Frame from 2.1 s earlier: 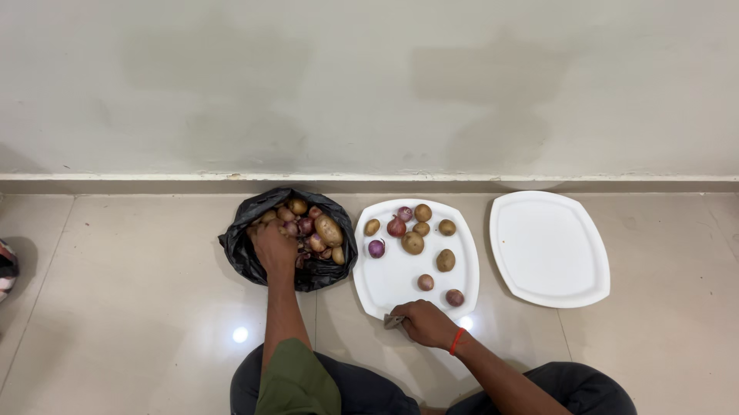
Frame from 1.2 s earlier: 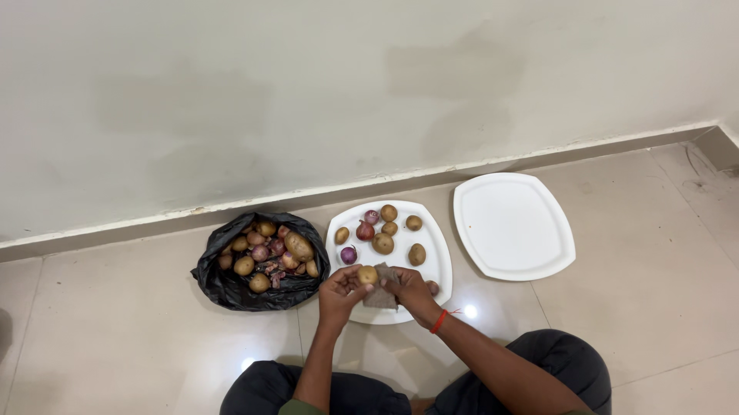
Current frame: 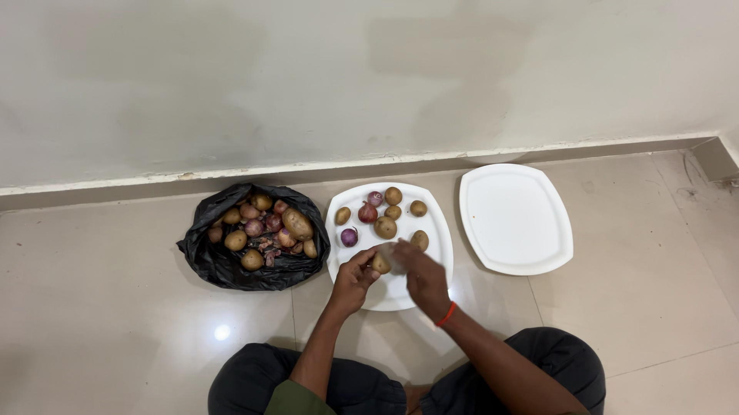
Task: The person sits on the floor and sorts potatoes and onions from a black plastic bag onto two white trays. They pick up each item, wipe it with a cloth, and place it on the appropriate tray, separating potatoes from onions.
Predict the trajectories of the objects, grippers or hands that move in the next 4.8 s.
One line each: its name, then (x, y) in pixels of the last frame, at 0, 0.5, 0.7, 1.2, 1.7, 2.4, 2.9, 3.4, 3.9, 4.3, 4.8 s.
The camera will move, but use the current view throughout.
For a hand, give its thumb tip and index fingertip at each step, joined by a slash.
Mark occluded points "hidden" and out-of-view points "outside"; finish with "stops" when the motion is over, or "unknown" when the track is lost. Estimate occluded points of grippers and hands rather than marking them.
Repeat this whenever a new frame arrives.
small grey-brown cloth: (393, 257) (394, 257) (405, 257) (402, 257) (396, 256) (404, 258) (375, 272) (376, 270) stops
right hand: (416, 268)/(395, 253) (415, 268)/(397, 250) (421, 261)/(408, 242) (414, 260)/(404, 242) (415, 264)/(395, 247) (413, 256)/(404, 241) (388, 286)/(371, 278) (396, 279)/(376, 268) (400, 274)/(381, 261) (392, 279)/(373, 274) (396, 277)/(376, 270)

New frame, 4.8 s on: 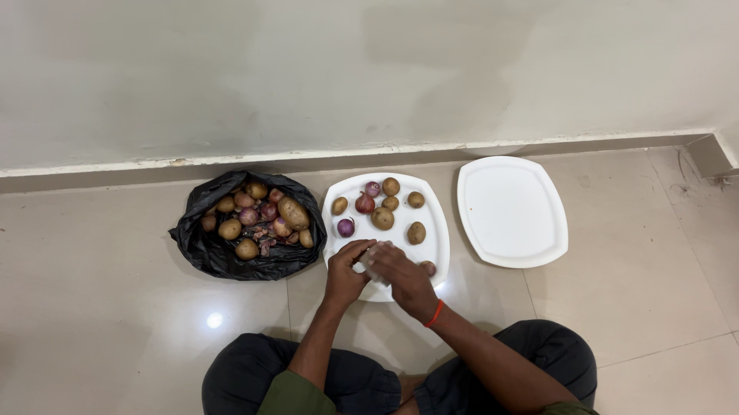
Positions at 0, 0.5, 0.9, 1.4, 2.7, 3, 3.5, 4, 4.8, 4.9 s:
small grey-brown cloth: (371, 258) (395, 255) (390, 257) (390, 253) (370, 266) (393, 257) (383, 256) (375, 256) (368, 266) (367, 262)
left hand: (375, 268)/(375, 241) (379, 262)/(374, 239) (380, 261)/(372, 238) (381, 264)/(346, 224) (374, 269)/(371, 245) (380, 265)/(374, 243) (375, 259)/(371, 243) (374, 261)/(370, 254) (377, 267)/(365, 231) (379, 267)/(358, 225)
right hand: (393, 270)/(373, 262) (402, 253)/(393, 239) (399, 256)/(388, 240) (407, 262)/(389, 240) (385, 276)/(367, 269) (399, 258)/(390, 241) (401, 265)/(380, 246) (392, 267)/(374, 257) (383, 276)/(366, 270) (384, 274)/(367, 268)

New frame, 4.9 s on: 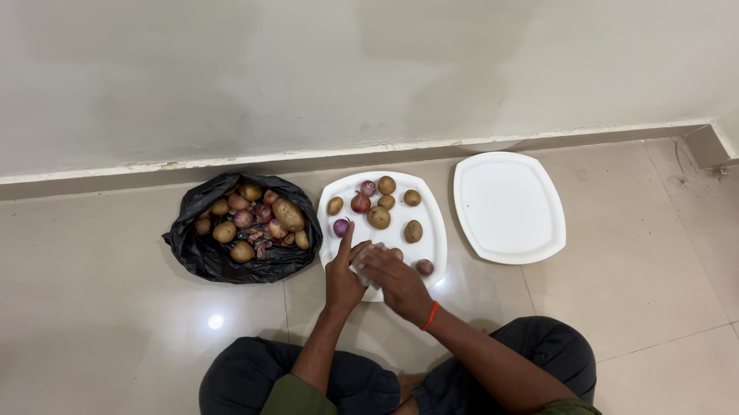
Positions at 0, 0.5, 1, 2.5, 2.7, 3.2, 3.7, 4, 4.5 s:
small grey-brown cloth: (364, 263) (369, 266) (364, 264) (379, 256) (376, 253) (383, 263) (387, 259) (366, 271) (369, 261)
left hand: (376, 267)/(353, 225) (377, 271)/(366, 228) (371, 266)/(366, 240) (376, 265)/(370, 251) (375, 263)/(371, 250) (375, 256)/(364, 234) (375, 262)/(366, 242) (366, 266)/(369, 246) (372, 269)/(369, 254)
right hand: (381, 274)/(363, 269) (386, 271)/(366, 264) (382, 276)/(360, 273) (395, 265)/(377, 244) (390, 263)/(375, 247) (388, 259)/(379, 244) (392, 256)/(384, 243) (387, 277)/(364, 271) (395, 272)/(371, 259)

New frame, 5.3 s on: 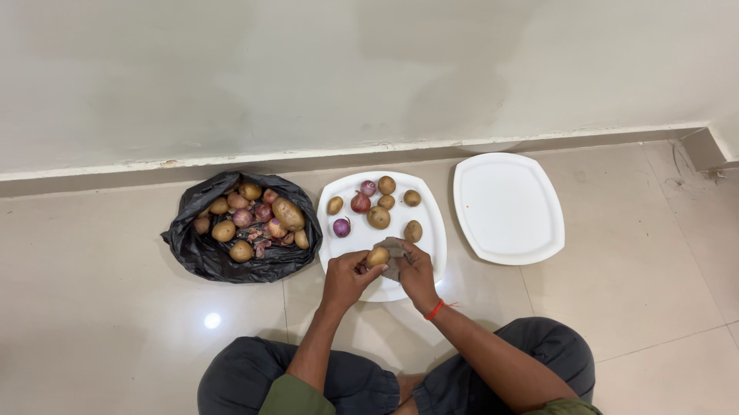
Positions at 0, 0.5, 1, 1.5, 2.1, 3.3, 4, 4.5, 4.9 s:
small grey-brown cloth: (393, 258) (381, 255) (393, 253) (387, 257) (375, 252) (370, 268) (392, 256) stops
left hand: (385, 267)/(375, 258) (382, 265)/(371, 274) (378, 258)/(377, 265) (378, 264)/(369, 240) (377, 264)/(371, 241) (376, 270)/(375, 245) (385, 270)/(374, 241) (378, 266)/(358, 223) (381, 271)/(360, 224)
right hand: (400, 260)/(387, 243) (396, 262)/(378, 245) (401, 252)/(394, 237) (396, 260)/(385, 239) (398, 268)/(379, 248) (384, 277)/(368, 269) (398, 253)/(389, 241) (403, 263)/(386, 243) (401, 260)/(383, 246)

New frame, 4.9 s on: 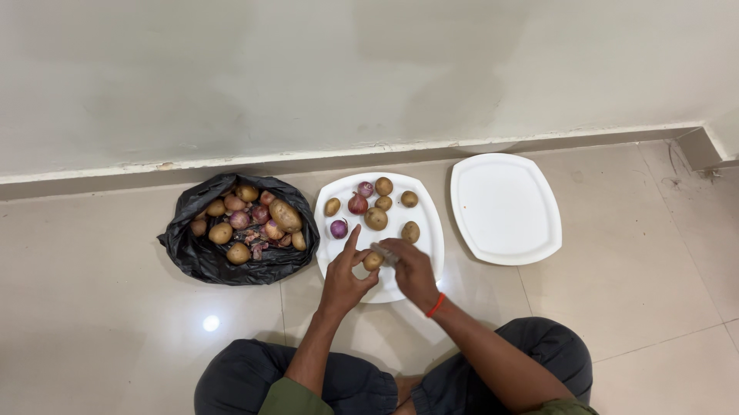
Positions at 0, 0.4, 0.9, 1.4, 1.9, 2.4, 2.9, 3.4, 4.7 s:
small grey-brown cloth: (385, 254) (373, 261) (365, 258) (378, 255) (389, 265) (367, 265) (371, 262) (382, 255) (388, 257)
left hand: (379, 272)/(357, 224) (380, 277)/(361, 225) (377, 269)/(351, 224) (375, 269)/(354, 225) (379, 272)/(373, 242) (369, 270)/(369, 252) (374, 271)/(367, 258) (374, 268)/(367, 249) (376, 263)/(363, 250)
right hand: (398, 260)/(380, 246) (393, 264)/(376, 254) (394, 272)/(368, 258) (396, 268)/(379, 249) (385, 261)/(375, 254) (389, 275)/(368, 263) (391, 273)/(370, 258) (393, 265)/(379, 244) (395, 256)/(386, 240)

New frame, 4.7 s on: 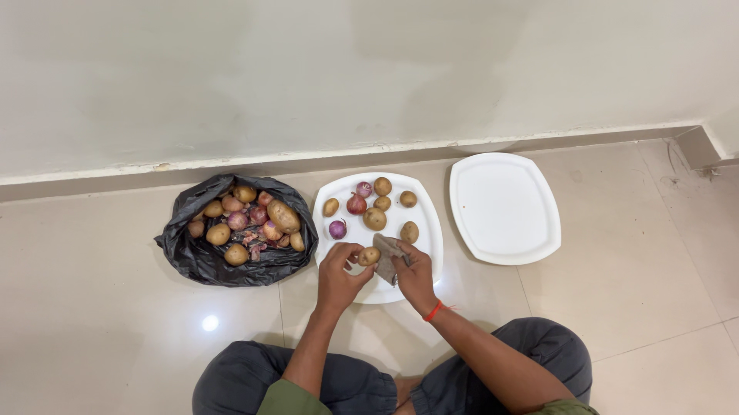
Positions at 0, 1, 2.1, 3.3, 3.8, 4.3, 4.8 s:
small grey-brown cloth: (387, 258) (369, 259) (369, 265) (380, 259) (386, 257) stops
left hand: (375, 265)/(362, 252) (371, 273)/(369, 254) (373, 279)/(370, 255) (366, 257)/(366, 249) (368, 259)/(362, 242) (375, 268)/(367, 245) (380, 274)/(369, 249)
right hand: (394, 257)/(385, 241) (400, 272)/(374, 256) (393, 272)/(371, 262) (393, 265)/(375, 245) (399, 257)/(384, 238) (390, 257)/(380, 244) (392, 258)/(379, 246)

